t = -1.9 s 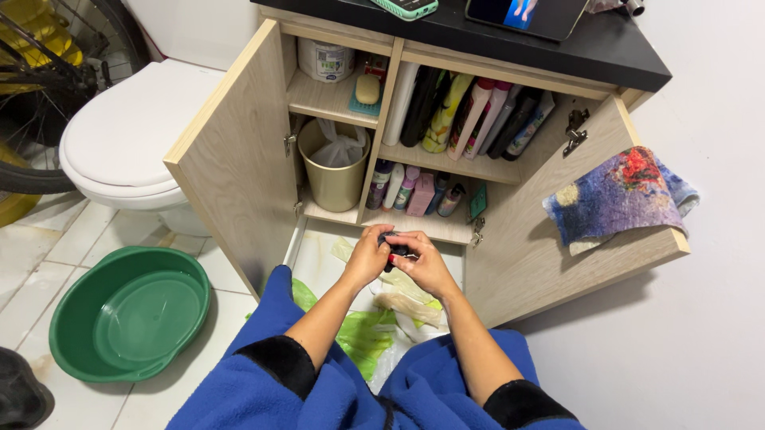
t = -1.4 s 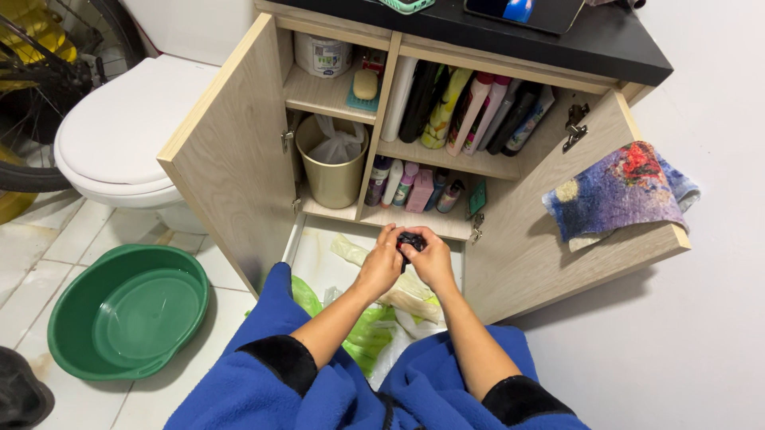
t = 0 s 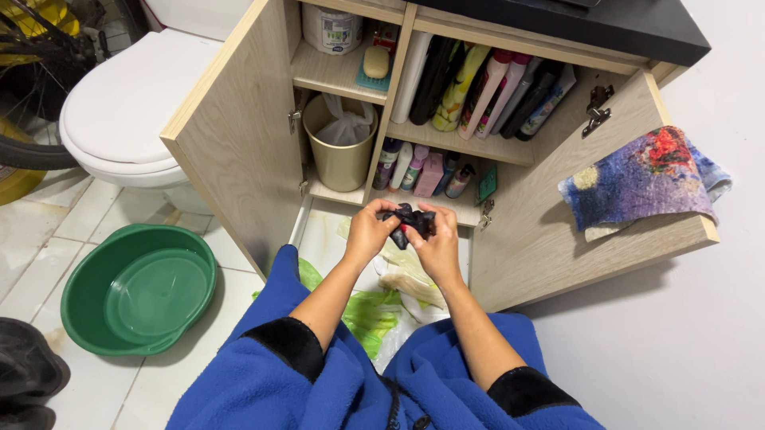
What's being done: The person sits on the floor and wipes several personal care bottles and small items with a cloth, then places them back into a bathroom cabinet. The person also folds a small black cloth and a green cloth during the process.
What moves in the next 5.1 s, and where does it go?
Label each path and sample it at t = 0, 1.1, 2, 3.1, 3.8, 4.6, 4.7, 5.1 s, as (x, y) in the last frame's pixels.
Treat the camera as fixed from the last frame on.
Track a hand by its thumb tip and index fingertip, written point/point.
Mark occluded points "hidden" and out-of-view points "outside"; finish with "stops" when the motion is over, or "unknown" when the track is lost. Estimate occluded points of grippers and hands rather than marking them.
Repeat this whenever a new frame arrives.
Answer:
small black plastic bag: (409, 221) (397, 232) (405, 227) (399, 241) (408, 227) (401, 224) stops
left hand: (397, 219)/(396, 211) (393, 224)/(390, 219) (402, 228)/(403, 220) (395, 233)/(407, 221) (404, 234)/(408, 222) (397, 218)/(397, 208) stops
right hand: (405, 231)/(421, 204) (400, 236)/(402, 226) (411, 231)/(418, 220) (404, 239)/(403, 229) (409, 227)/(412, 216) (404, 227)/(404, 217) stops

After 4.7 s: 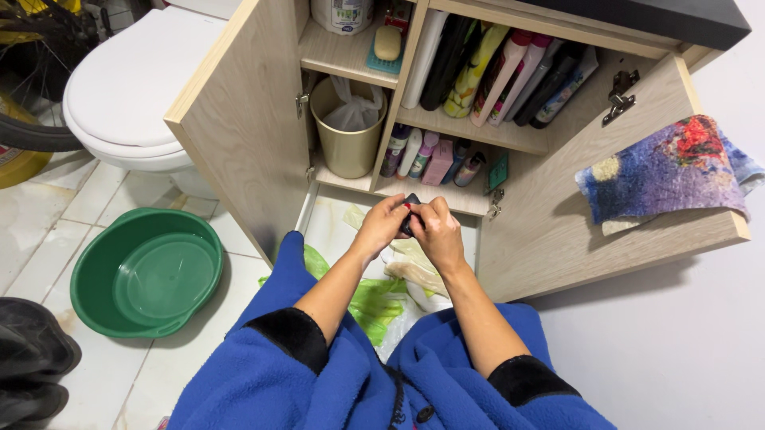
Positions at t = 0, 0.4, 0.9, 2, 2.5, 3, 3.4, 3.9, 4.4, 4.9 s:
small black plastic bag: (409, 213) (409, 211) (412, 211) (413, 202) (412, 202) (400, 123) (365, 9) hidden hidden hidden
left hand: (406, 206)/(407, 197) (404, 206)/(405, 194) (409, 215)/(412, 199) (408, 202)/(406, 186) (406, 198)/(408, 190) (344, 150)/(352, 137) (336, 140)/(349, 131) (347, 136)/(358, 132) (327, 136)/(337, 127) (273, 235)/(283, 220)
right hand: (413, 217)/(414, 207) (412, 218)/(412, 205) (414, 216)/(417, 209) (423, 212)/(424, 195) (419, 213)/(421, 196) (413, 146)/(408, 134) (363, 55)/(371, 29) (347, 11)/outside (330, 65)/(350, 19) (277, 226)/(268, 181)

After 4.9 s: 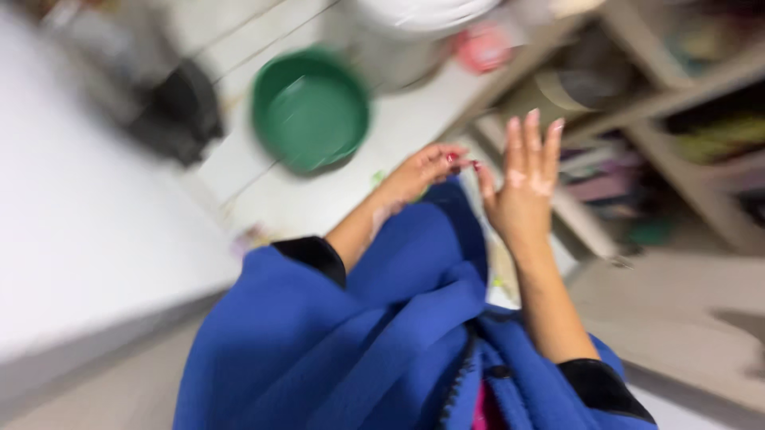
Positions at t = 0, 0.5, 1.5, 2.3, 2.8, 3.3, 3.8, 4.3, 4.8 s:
light green plastic bag: (467, 267) (467, 267) (467, 267) (447, 274) (494, 265) (738, 328) (725, 260) (681, 276) (655, 263)
left hand: (447, 162)/(460, 153) (272, 174)/(269, 163) (566, 240)/(561, 236) (547, 229)/(564, 217) (541, 225)/(554, 207) (605, 270)/(639, 245) (580, 221)/(575, 229) (573, 223)/(581, 209) (576, 194)/(579, 184)
right hand: (478, 163)/(513, 119) (342, 194)/(330, 159) (454, 279)/(463, 265) (433, 271)/(437, 261) (474, 245)/(478, 242) (683, 281)/(695, 271) (701, 279)/outside (609, 262)/(614, 256) (613, 277)/(626, 266)

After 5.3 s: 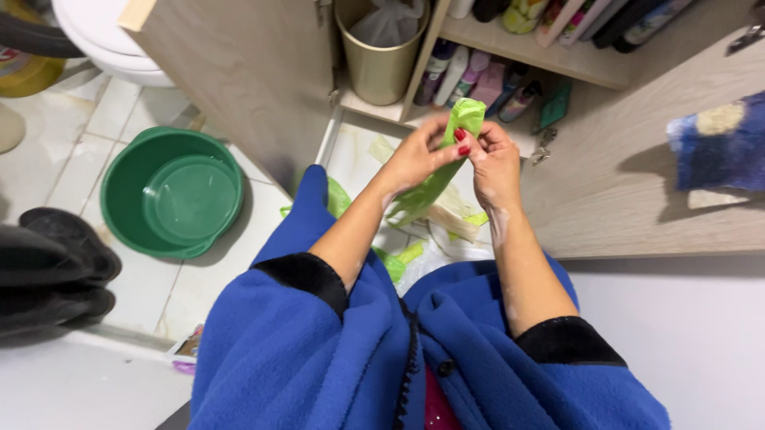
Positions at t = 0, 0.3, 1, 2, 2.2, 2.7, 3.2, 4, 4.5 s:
light green plastic bag: (448, 153) (469, 139) (460, 125) (430, 119) (426, 104) (354, 97) (393, 81) (392, 133) (370, 133)
left hand: (461, 146)/(461, 118) (454, 150)/(455, 146) (423, 130)/(422, 121) (427, 114)/(454, 116) (452, 145)/(466, 125) (368, 86)/(366, 74) (446, 136)/(452, 128) (435, 129)/(441, 118) (418, 127)/(430, 120)
right hand: (462, 135)/(465, 127) (485, 136)/(488, 120) (522, 115)/(521, 109) (471, 148)/(466, 136) (472, 141)/(476, 132) (492, 129)/(493, 121) (496, 122)/(497, 118) (456, 133)/(451, 132) (434, 157)/(427, 137)

